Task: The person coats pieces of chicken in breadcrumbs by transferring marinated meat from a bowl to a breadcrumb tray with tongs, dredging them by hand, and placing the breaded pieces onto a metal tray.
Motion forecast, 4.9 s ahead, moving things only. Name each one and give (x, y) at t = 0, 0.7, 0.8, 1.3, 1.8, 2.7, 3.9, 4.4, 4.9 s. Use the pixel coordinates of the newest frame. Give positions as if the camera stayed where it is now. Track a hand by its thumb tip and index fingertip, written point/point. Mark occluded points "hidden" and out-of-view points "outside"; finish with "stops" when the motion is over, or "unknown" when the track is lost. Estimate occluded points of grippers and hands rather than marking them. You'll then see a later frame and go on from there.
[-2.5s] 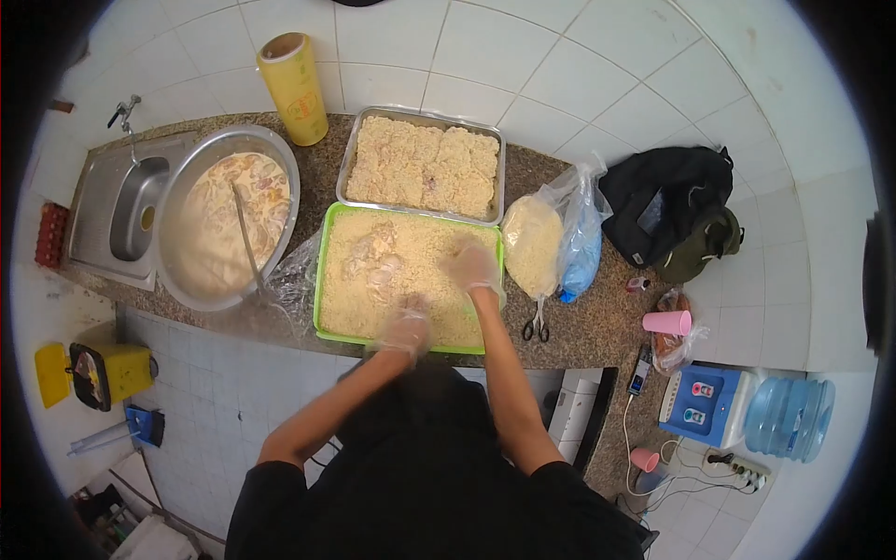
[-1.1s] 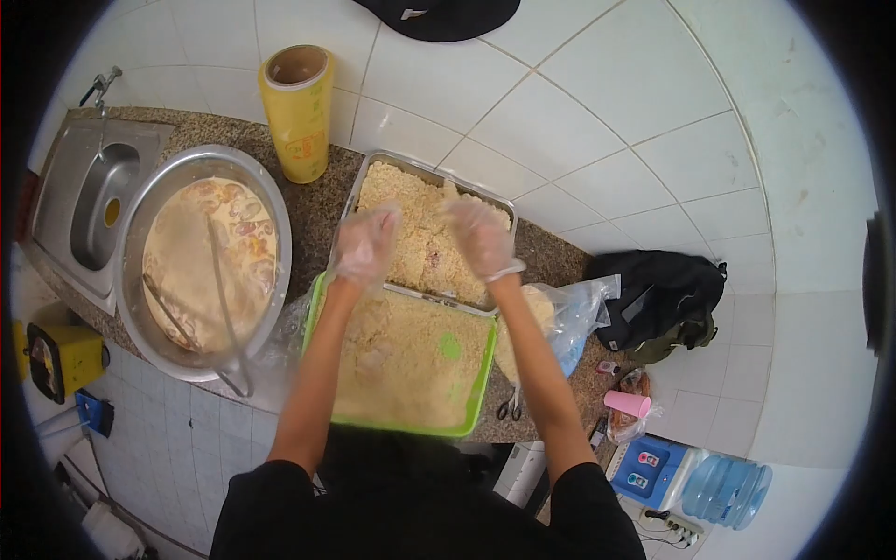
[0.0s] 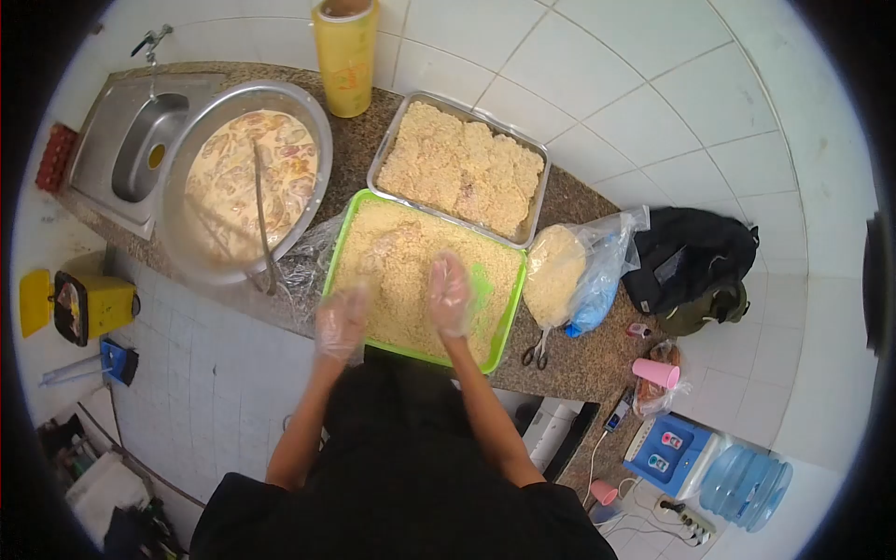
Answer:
breaded chicken piece: (375, 274) (436, 278) (444, 287) (455, 276) (457, 274) (419, 282) (434, 274) (421, 273) (427, 237)
left hand: (363, 293)/(359, 292) (417, 338)/(419, 321) (416, 339)/(421, 319) (435, 315)/(430, 302) (434, 307)/(433, 290) (391, 303)/(384, 300) (407, 323)/(405, 312) (362, 311)/(362, 301) (373, 260)/(377, 251)
right hand: (428, 268)/(437, 257) (429, 297)/(460, 260) (432, 311)/(464, 275) (457, 282)/(468, 262) (446, 267)/(453, 273) (425, 307)/(446, 277) (415, 280)/(427, 264) (415, 285)/(427, 264) (438, 236)/(441, 216)

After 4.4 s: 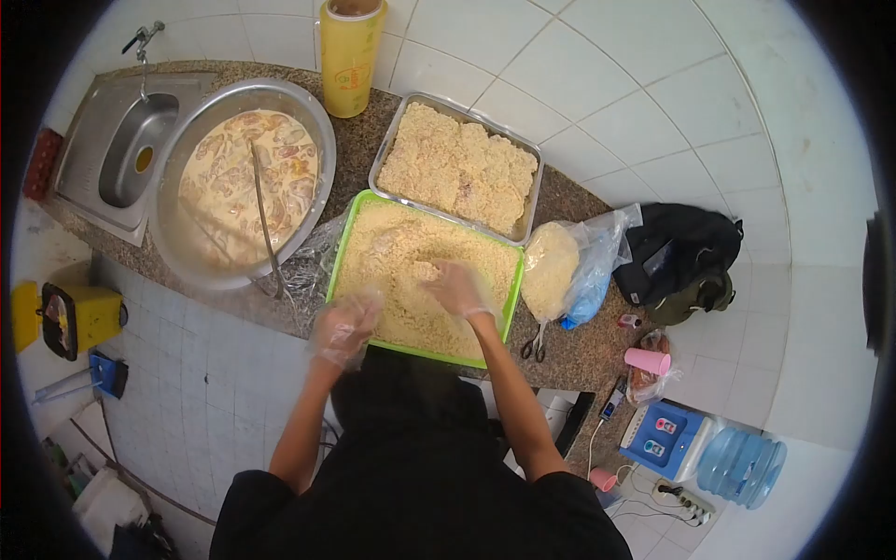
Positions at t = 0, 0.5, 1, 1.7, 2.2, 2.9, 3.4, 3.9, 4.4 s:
breaded chicken piece: (424, 272) (434, 239) (436, 152) (420, 160) stops
breaded chicken piece: (382, 246) (382, 246) (397, 242) (419, 236) (436, 242) (432, 258) (434, 250) (429, 246) (409, 264)
left hand: (370, 312)/(370, 302) (381, 260)/(385, 251) (439, 119)/(435, 113) (377, 227)/(377, 231) (390, 320)/(375, 297) (414, 285)/(410, 262) (410, 281)/(401, 272) (388, 291)/(382, 275) (370, 287)/(364, 271)
right hand: (421, 284)/(430, 263) (445, 235)/(448, 216) (447, 154)/(444, 136) (410, 237)/(432, 242) (418, 258)/(427, 239) (432, 274)/(445, 248) (418, 247)/(427, 248) (423, 256)/(444, 240) (412, 294)/(430, 258)

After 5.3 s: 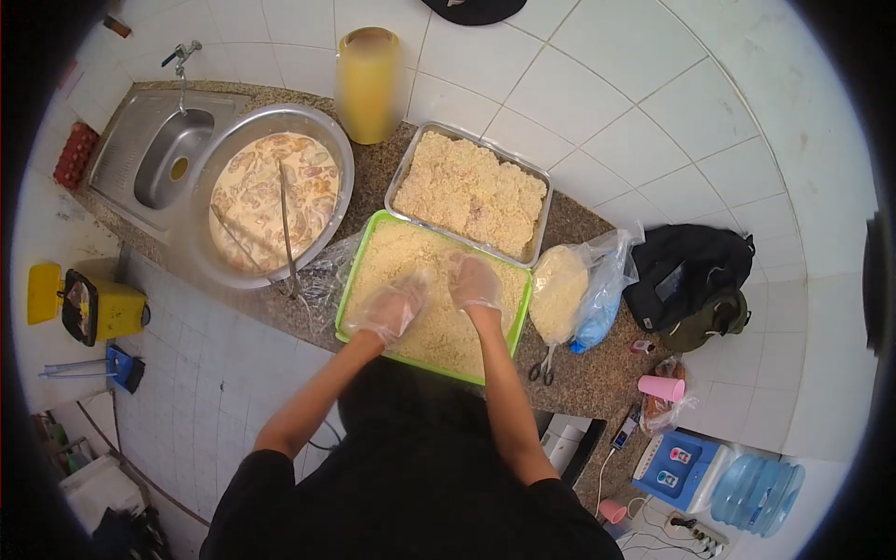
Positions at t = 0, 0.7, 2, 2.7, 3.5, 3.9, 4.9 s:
breaded chicken piece: (430, 272) (435, 269) (439, 147) stops
left hand: (418, 305)/(419, 279) (410, 330)/(406, 308) (431, 147)/(427, 132) (434, 214)/(436, 209) (354, 309)/(355, 301) (364, 288)/(362, 277) (370, 275)/(380, 299)
right hand: (450, 273)/(457, 263) (420, 276)/(437, 269) (437, 181)/(433, 160) (482, 303)/(488, 288) (419, 278)/(429, 258) (411, 273)/(413, 257) (428, 260)/(433, 252)

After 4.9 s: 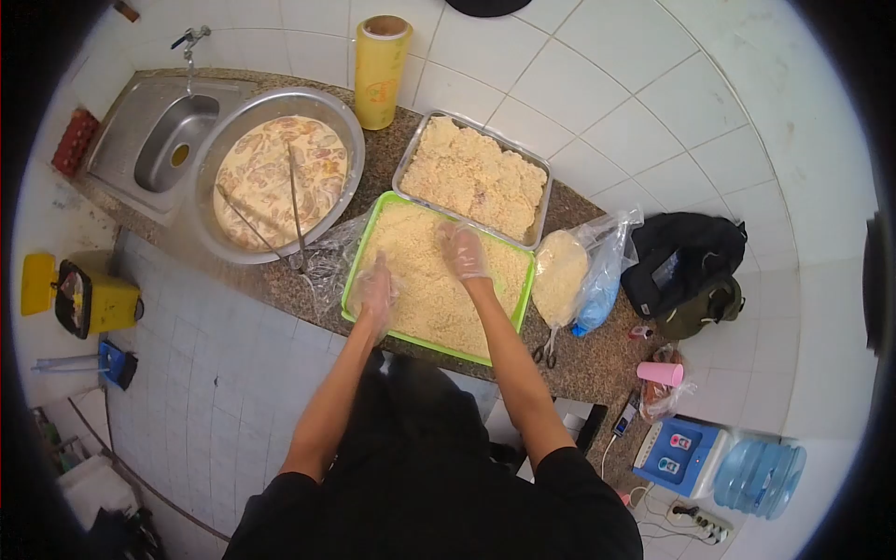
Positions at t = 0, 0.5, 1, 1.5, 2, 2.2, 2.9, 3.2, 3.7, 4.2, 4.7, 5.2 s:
small clump of breadcrumbs: hidden (375, 282) (359, 282) (416, 268) (390, 276) (381, 278) (393, 290) (405, 289) (405, 291) (419, 295) (403, 308) (330, 320)
left hand: (379, 252)/(388, 276) (357, 264)/(370, 272) (350, 267)/(359, 271) (407, 246)/(419, 253) (383, 248)/(384, 264) (372, 253)/(375, 267) (384, 263)/(387, 278) (396, 263)/(396, 281) (396, 270)/(400, 284) (412, 273)/(411, 291) (393, 286)/(395, 299) (322, 295)/(326, 308)
right hand: (435, 239)/(439, 232) (417, 248)/(416, 237) (391, 264)/(389, 260) (437, 267)/(433, 257) (431, 322)/(423, 301) (414, 325)/(409, 311) (476, 267)/(482, 270) (463, 268)/(465, 267) (484, 298)/(487, 293) (470, 323)/(481, 307) (469, 327)/(477, 311) (421, 314)/(429, 296)

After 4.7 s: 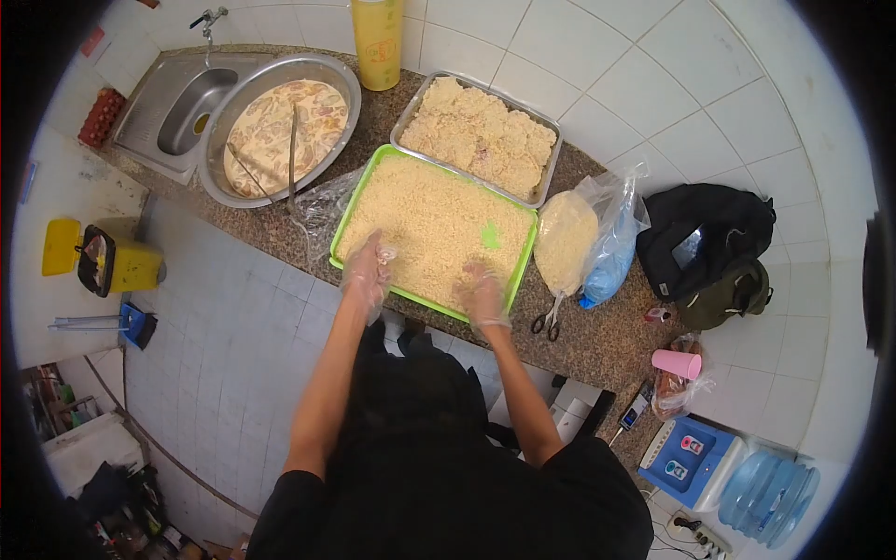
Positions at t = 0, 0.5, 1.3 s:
small clump of breadcrumbs: (386, 255) (309, 259) hidden
left hand: (377, 231)/(379, 245) (303, 234)/(306, 247) (234, 303)/(233, 292)
right hand: (458, 283)/(469, 267) (407, 263)/(418, 246) (354, 258)/(350, 244)

